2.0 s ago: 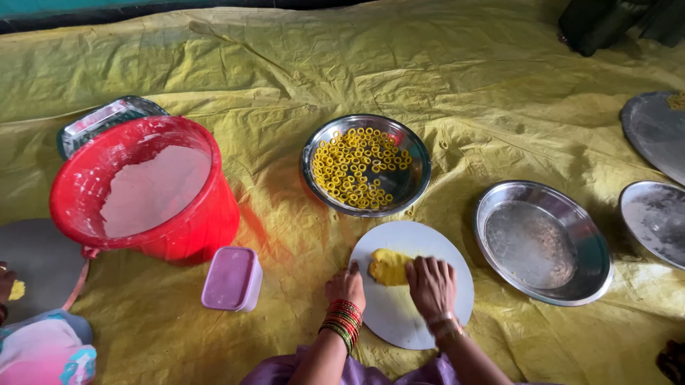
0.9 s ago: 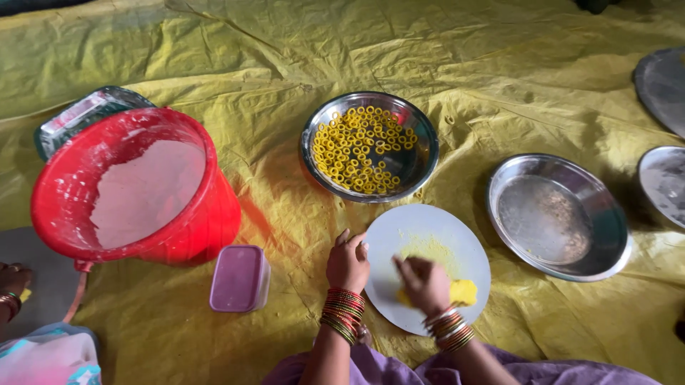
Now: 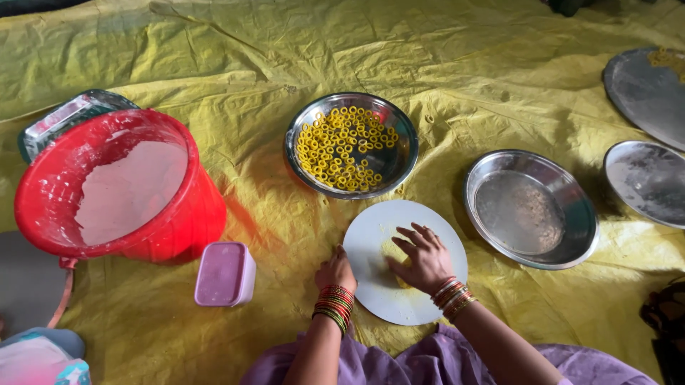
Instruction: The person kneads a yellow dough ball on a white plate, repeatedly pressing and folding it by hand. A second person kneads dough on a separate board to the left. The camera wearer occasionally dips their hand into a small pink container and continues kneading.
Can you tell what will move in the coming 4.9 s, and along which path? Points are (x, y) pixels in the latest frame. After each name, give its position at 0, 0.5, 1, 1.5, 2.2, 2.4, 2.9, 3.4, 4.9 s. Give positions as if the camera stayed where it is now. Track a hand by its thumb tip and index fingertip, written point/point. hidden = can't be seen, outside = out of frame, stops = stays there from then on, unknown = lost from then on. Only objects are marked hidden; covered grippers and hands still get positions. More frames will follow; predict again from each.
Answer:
yellow dough ball: (405, 272) (415, 282) (451, 228) (499, 239) (401, 269) (401, 283) (466, 185) (406, 273) (408, 272)
left hand: (352, 282)/(336, 245) (355, 281)/(336, 244) (357, 282)/(337, 247) (357, 284)/(337, 251) (357, 283)/(340, 254) (348, 278)/(335, 251) (345, 257)/(338, 245) (349, 251)/(342, 238) (351, 256)/(340, 243)
right hand: (390, 263)/(396, 241) (395, 295)/(402, 267) (453, 198)/(448, 197) (433, 254)/(461, 230) (377, 245)/(390, 216) (383, 303)/(392, 268) (483, 177)/(485, 169) (379, 290)/(390, 254) (395, 293)/(405, 266)

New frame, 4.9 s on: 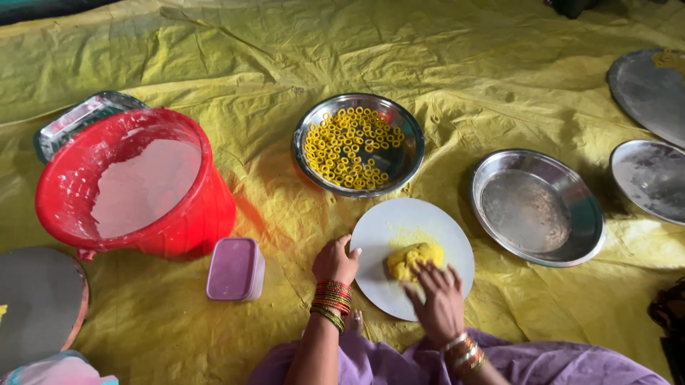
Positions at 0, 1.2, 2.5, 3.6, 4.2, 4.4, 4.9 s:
yellow dough ball: (414, 262) (435, 243) (413, 265) (403, 269) stops
left hand: (358, 247)/(347, 234) (356, 252)/(352, 240) (356, 249)/(353, 238) (373, 268)/(373, 260) (376, 266)/(375, 262) (376, 266)/(375, 262) (376, 259)/(371, 262)
right hand: (402, 282)/(411, 256) (452, 211)/(436, 223) (402, 290)/(415, 265) (375, 279)/(392, 245) (376, 284)/(389, 252) stops

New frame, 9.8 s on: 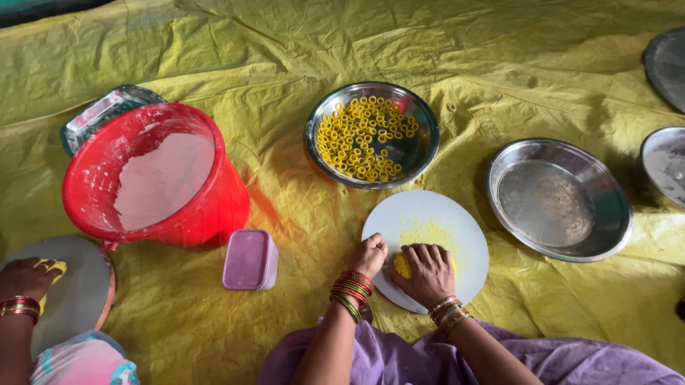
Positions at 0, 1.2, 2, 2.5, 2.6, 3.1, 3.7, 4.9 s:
left hand: (377, 251)/(384, 255) (383, 258)/(387, 255) (390, 255)/(388, 253) (393, 254)/(392, 252) (393, 257)/(392, 253) (388, 266)/(392, 264) (387, 259)/(388, 254) (379, 249)/(374, 251)
right hand: (391, 270)/(406, 249) (392, 272)/(404, 246) (390, 272)/(404, 246) (389, 272)/(404, 246) (389, 272)/(404, 246) (391, 271)/(402, 246) (390, 271)/(404, 247) (393, 256)/(410, 247)

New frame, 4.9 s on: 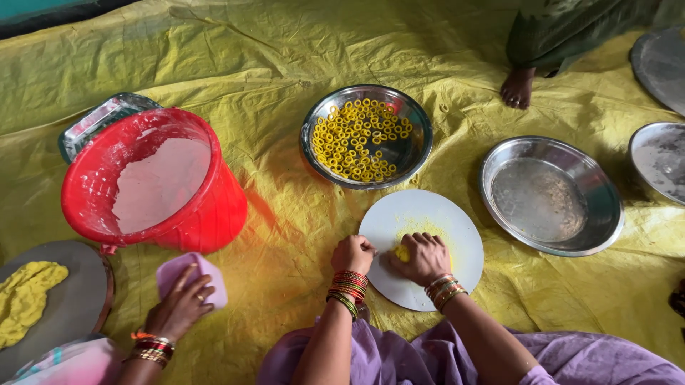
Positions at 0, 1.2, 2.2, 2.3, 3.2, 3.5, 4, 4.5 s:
yellow dough ball: (413, 251) (413, 240) (409, 260) (402, 268) (466, 236) (417, 251) (433, 241) (455, 254)
left hand: (376, 249)/(371, 251) (365, 262)/(355, 229) (363, 263)/(354, 229) (361, 259)/(354, 228) (369, 261)/(360, 230) stops
right hand: (391, 256)/(407, 248) (399, 258)/(414, 225) (408, 254)/(419, 233) (394, 249)/(409, 217) (426, 261)/(453, 225) (404, 257)/(418, 229) (406, 221)/(410, 229) (472, 229)/(462, 216)

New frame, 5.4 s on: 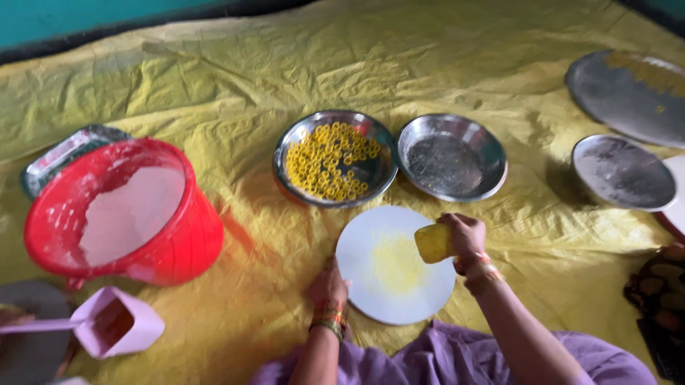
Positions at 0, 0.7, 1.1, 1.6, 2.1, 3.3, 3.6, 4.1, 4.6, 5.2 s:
yellow dough ball: (435, 243) (399, 268) (397, 279) (428, 244) (396, 270) (436, 277) (477, 245) (445, 265) (398, 273) (394, 290)
left hand: (344, 280)/(330, 256) (337, 284)/(324, 261) (336, 279)/(325, 260) (342, 282)/(326, 258) (343, 286)/(326, 261) (342, 279)/(329, 260) (346, 282)/(331, 262) (341, 285)/(327, 267) (339, 283)/(323, 260) (329, 278)/(323, 262)
right hand: (441, 214)/(437, 220) (386, 255)/(385, 246) (370, 286)/(387, 261) (456, 207)/(433, 218) (400, 284)/(397, 256) (437, 263)/(460, 256) (499, 231)/(513, 219) (417, 275)/(449, 248) (375, 238)/(389, 220) (349, 285)/(372, 261)

